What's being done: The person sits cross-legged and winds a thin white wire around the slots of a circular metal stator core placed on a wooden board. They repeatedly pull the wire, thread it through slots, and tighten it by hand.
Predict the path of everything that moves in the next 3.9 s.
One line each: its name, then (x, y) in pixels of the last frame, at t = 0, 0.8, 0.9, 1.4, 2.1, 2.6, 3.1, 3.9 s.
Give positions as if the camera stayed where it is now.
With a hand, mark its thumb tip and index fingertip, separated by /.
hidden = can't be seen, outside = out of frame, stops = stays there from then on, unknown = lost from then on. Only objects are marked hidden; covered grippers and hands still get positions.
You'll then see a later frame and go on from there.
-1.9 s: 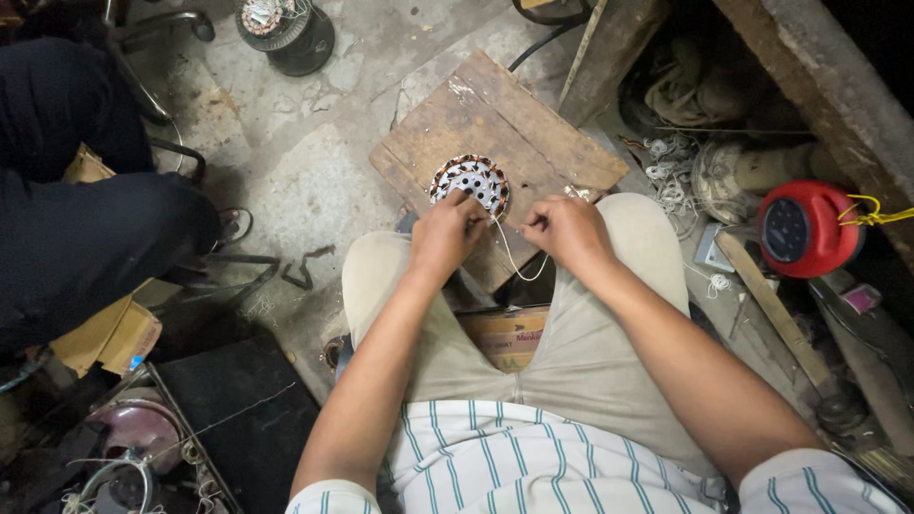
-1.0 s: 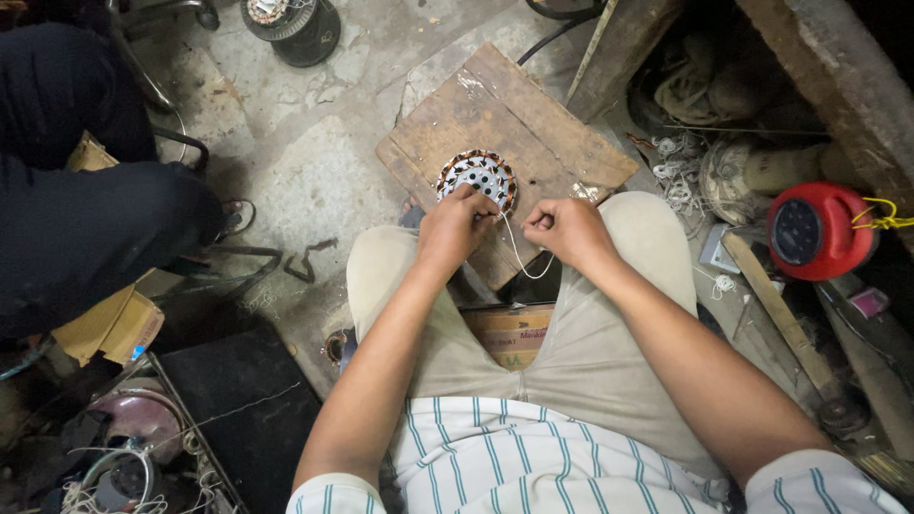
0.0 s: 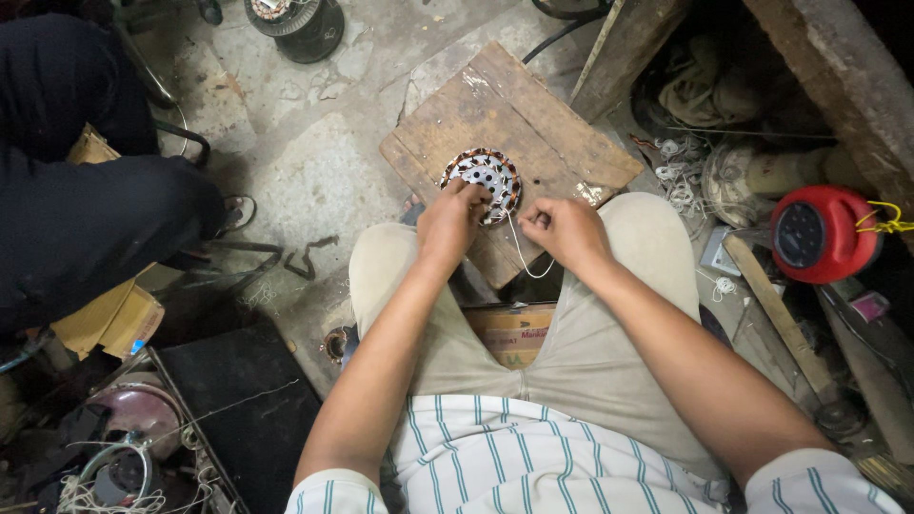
thin white wire: (524, 264) (525, 265) (525, 263) (525, 263) (526, 264) (523, 263) (520, 260) (506, 215)
left hand: (479, 208)/(486, 198) (487, 210)/(487, 204) (487, 210)/(486, 202) (486, 208)/(489, 203) (496, 203)/(490, 195) (490, 173)/(480, 167) (475, 164)/(470, 162) (489, 205)/(488, 196)

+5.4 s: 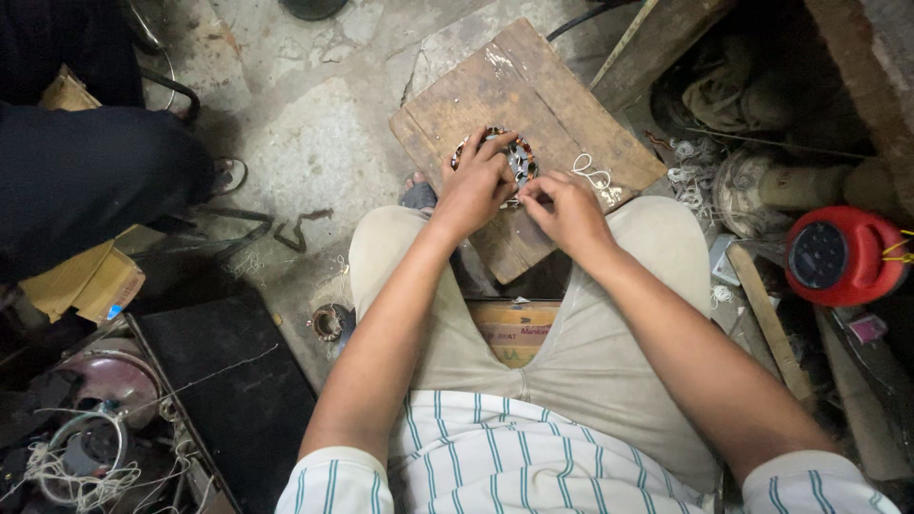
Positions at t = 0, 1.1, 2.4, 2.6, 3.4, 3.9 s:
thin white wire: (586, 168) (439, 131) (429, 131) (429, 133) (402, 111) (378, 94)
left hand: (510, 189)/(503, 182) (350, 86)/(353, 75) (316, 53)/(318, 54) (326, 53)/(327, 54) (286, 59)/(291, 59) (215, 26)/(217, 24)
right hand: (523, 200)/(527, 193) (533, 196)/(541, 195) (526, 200)/(534, 196) (528, 200)/(535, 194) (529, 196)/(528, 189) (495, 150)/(492, 103)

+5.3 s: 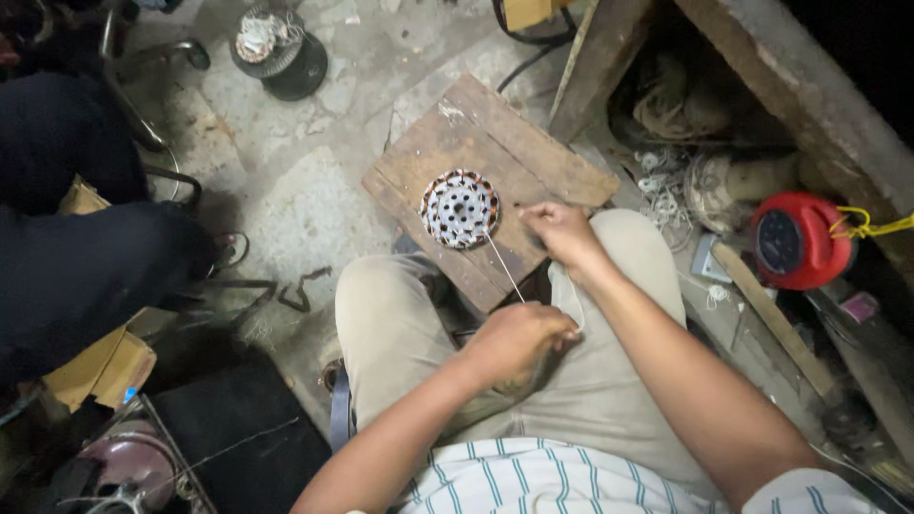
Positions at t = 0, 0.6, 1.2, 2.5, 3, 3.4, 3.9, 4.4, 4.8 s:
thin white wire: (511, 281) (521, 263) (509, 266) (489, 256) (492, 262) (493, 262) (485, 254) (481, 246) (500, 263)
left hand: (555, 340)/(571, 331) (478, 243)/(447, 179) (457, 264)/(443, 193) (464, 257)/(472, 240) (466, 242)/(467, 235) (464, 244)/(463, 238) (457, 221)/(456, 215) (447, 213)/(446, 200) (457, 208)/(451, 195)
right hand: (524, 209)/(522, 212) (515, 224)/(525, 227) (507, 237)/(513, 235) (502, 262)/(511, 261) (493, 256)/(500, 254) (488, 254)/(496, 250) (493, 255)/(497, 247) (487, 245)/(491, 230) (470, 223)/(470, 215)

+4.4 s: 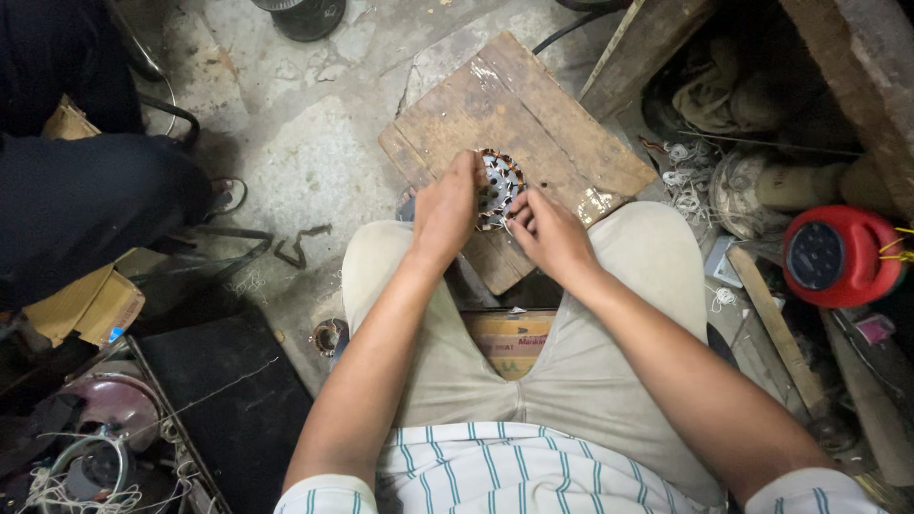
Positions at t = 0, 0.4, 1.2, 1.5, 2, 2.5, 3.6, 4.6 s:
thin white wire: (506, 224) (525, 245) (530, 250) (524, 247) (511, 223) (503, 226) (492, 227) (551, 207)
left hand: (472, 186)/(473, 171) (484, 181)/(479, 166) (486, 214)/(469, 158) (499, 226)/(487, 185) (496, 216)/(487, 203) (493, 211)/(484, 200) (423, 128)/(434, 129) (514, 222)/(508, 211)
right hand: (511, 224)/(517, 208) (497, 199)/(497, 190) (486, 191)/(486, 200) (491, 200)/(487, 194) (523, 232)/(528, 217) (507, 241)/(513, 235) (524, 184)/(515, 178) (610, 150)/(602, 146)

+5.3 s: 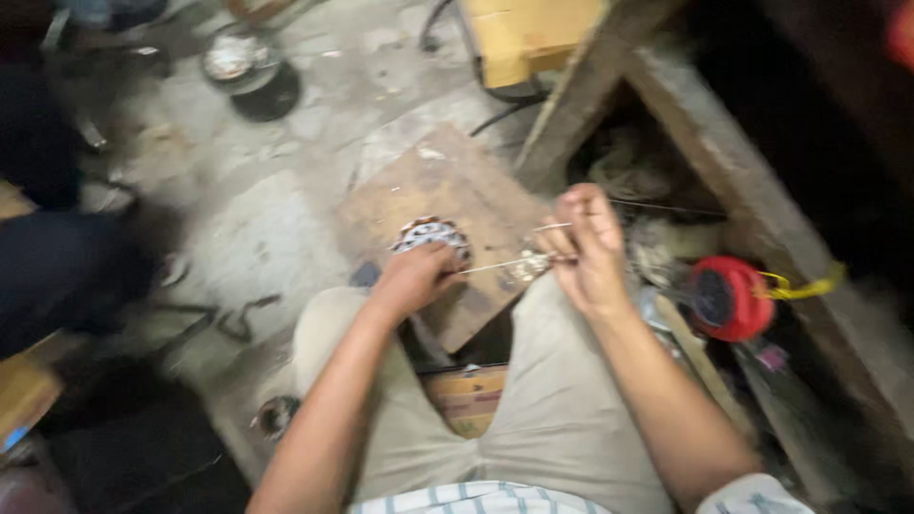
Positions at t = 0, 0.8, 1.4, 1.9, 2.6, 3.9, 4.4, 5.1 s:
thin white wire: (503, 264) (494, 283) (506, 262) (543, 275) (494, 297) (491, 293) (472, 289) (468, 283)
left hand: (461, 281)/(454, 269) (466, 284)/(458, 273) (461, 279)/(459, 281) (492, 302)/(495, 298) (464, 289)/(454, 288) (441, 271)/(457, 257) (452, 281)/(451, 271) (451, 280)/(446, 261)
right hand: (582, 209)/(574, 203) (556, 235)/(564, 234) (575, 201)/(564, 184) (636, 179)/(621, 167) (494, 258)/(491, 254) (494, 264)/(499, 268) (484, 285)/(494, 290) (481, 286)/(491, 291)

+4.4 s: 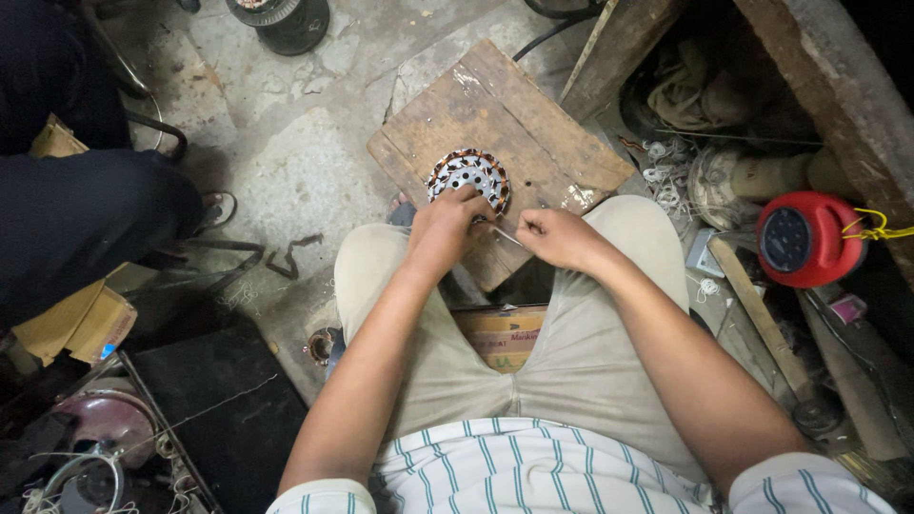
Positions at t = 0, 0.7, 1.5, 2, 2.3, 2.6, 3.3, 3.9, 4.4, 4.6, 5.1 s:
left hand: (488, 229)/(487, 218) (487, 228)/(481, 207) stops
right hand: (521, 233)/(532, 238) (518, 235)/(529, 240) (518, 235)/(525, 236) (518, 234)/(523, 232) (519, 238)/(527, 241) (519, 235)/(529, 244) (524, 223)/(531, 237) (522, 223)/(529, 237) (523, 226)/(529, 240) (521, 225)/(527, 238) (508, 232)/(506, 243)

